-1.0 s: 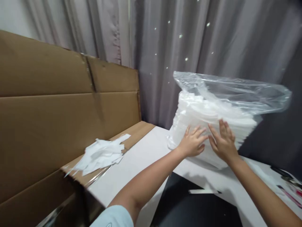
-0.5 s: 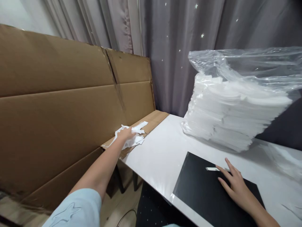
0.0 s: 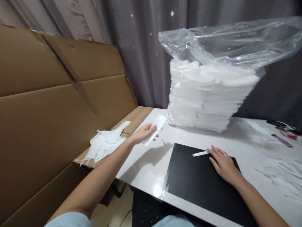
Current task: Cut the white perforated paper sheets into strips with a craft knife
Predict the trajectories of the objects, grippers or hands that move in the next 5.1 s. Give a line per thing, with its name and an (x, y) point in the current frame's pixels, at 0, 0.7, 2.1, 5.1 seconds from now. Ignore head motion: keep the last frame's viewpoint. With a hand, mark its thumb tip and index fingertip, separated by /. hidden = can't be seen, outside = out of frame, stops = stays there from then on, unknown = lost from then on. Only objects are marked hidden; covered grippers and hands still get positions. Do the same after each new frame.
white craft knife: (201, 153) (206, 149) (213, 148) (221, 153)
white printed paper strip: (155, 130) (186, 155) stops
wide white paper sheet: hidden (127, 129) (127, 129) (136, 124)
left hand: (157, 126)/(156, 130) (126, 141)/(125, 142) unknown
right hand: (211, 157)/(206, 150) (215, 154)/(213, 154) (220, 155)/(217, 153) (219, 157)/(220, 158)

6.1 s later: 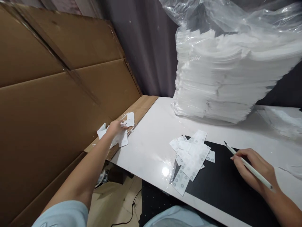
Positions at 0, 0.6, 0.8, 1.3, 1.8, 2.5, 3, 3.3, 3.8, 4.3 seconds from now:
white craft knife: (249, 166) (248, 166) (249, 167) (249, 164) (254, 165) (250, 165) (249, 158) (228, 160) (239, 155) (265, 152)
white patterned sheet with ear loops: hidden (123, 121) (130, 118) (181, 120) (211, 151) (211, 151) (211, 151) (214, 149) (219, 146) (226, 142)
white patterned sheet with ear loops: hidden hidden hidden hidden hidden (118, 135) (199, 130) (198, 140) (193, 123) (217, 138)
narrow patterned paper strip: (209, 156) (209, 156) (209, 156) (209, 156) hidden hidden hidden hidden (248, 151) hidden
right hand: (237, 156)/(236, 158) (238, 156)/(236, 158) (238, 156)/(236, 157) (241, 154)/(240, 156) (241, 153)/(240, 149) (237, 155)/(237, 150) (237, 150)/(232, 145) (217, 156)/(221, 153) (229, 149)/(237, 149) (250, 146)/(254, 145)

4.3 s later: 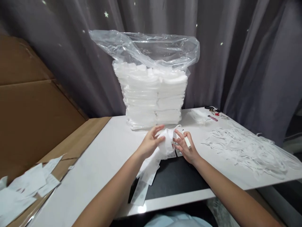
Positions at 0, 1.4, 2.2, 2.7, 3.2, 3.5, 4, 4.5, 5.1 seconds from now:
white craft knife: (187, 140) (189, 139) (183, 143) (179, 162) (183, 149) (200, 155) (181, 173) (189, 183) (183, 161)
white patterned sheet with ear loops: (167, 143) (167, 154) (161, 157) (168, 168) (164, 160) (180, 172) (169, 158) (173, 172) (172, 161)
white patterned sheet with ear loops: (160, 142) (163, 152) (158, 155) (154, 153) (149, 152) (154, 147) (156, 140) (164, 150) hidden
left hand: (167, 136)/(165, 127) (157, 162)/(172, 142) (166, 154)/(165, 157) (177, 170)/(179, 166) (157, 150)/(170, 147) (159, 145)/(164, 147) (163, 140)/(156, 141) (173, 169)/(172, 169) (167, 156)/(170, 149)
right hand: (178, 139)/(183, 138) (178, 137)/(184, 138) (173, 144)/(180, 143) (165, 161)/(172, 165) (169, 148)/(179, 145) (180, 148)/(190, 147) (174, 180)/(176, 173) (181, 190)/(183, 185) (175, 163)/(176, 155)

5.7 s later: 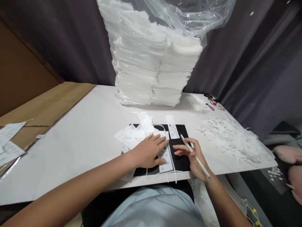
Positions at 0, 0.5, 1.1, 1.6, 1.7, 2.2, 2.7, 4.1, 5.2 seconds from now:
white craft knife: (195, 156) (190, 159) (189, 165) (177, 178) (181, 180) (197, 153) (186, 138) (203, 158) (186, 140)
white patterned sheet with ear loops: (165, 158) (163, 149) (163, 149) (163, 149) (163, 149) (164, 158) (159, 152) (165, 155) (164, 159)
left hand: (166, 159)/(168, 142) (161, 163)/(167, 136) (161, 163)/(167, 137) (161, 164)/(168, 138) (161, 164)/(168, 138) (163, 181)/(172, 153) (157, 143)/(161, 138) (167, 161)/(165, 137) (164, 161)/(168, 144)
right hand: (190, 153)/(182, 147) (171, 158)/(168, 160) (170, 165)/(166, 165) (169, 169)/(164, 172) (171, 167)/(165, 169) (177, 143)/(175, 143) (171, 129)/(169, 129) (194, 140)/(189, 138) (170, 138)/(168, 139)

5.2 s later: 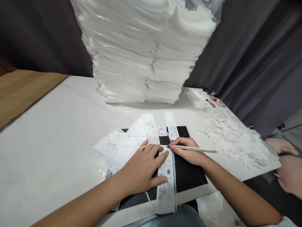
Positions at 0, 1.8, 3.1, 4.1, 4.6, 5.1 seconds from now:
white craft knife: (193, 149) (211, 182) (218, 170) (211, 167) (211, 160) (208, 159)
white patterned sheet with ear loops: (167, 178) (173, 169) (173, 177) stops
left hand: (167, 179)/(170, 155) (171, 178)/(168, 148) (167, 159)/(168, 136) (171, 168)/(172, 169) (168, 163)/(169, 169) (169, 151)/(171, 143)
right hand: (171, 147)/(169, 148) (195, 159)/(191, 157) (192, 154)/(191, 157) (189, 147)/(185, 150) (190, 146)/(188, 151) (190, 147)/(187, 152)

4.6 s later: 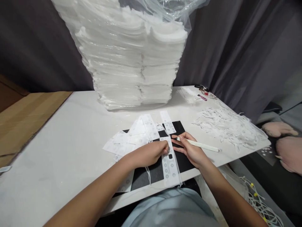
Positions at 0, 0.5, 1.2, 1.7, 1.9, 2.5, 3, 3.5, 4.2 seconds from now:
white craft knife: (198, 144) (196, 143) (192, 136) (191, 136) (191, 136) (188, 143) (183, 144) (189, 141) (195, 144)
white patterned sheet with ear loops: (170, 161) (170, 161) (170, 161) (170, 161) (170, 161) (168, 165) (170, 161) hidden (82, 190)
left hand: (164, 152)/(165, 156) (165, 143)/(167, 137) (165, 146)/(162, 133) (164, 145)/(162, 132) (164, 145)/(162, 132) (164, 145)/(163, 137) (165, 145)/(163, 149) outside/(5, 123) (89, 158)/(87, 149)
right hand: (180, 135)/(181, 141) (179, 136)/(179, 141) (174, 133)/(177, 138) (175, 134)/(178, 139) (175, 135)/(178, 139) (171, 138)/(170, 139) (171, 136)/(170, 138) (174, 133)/(175, 137) (175, 139)/(176, 142)

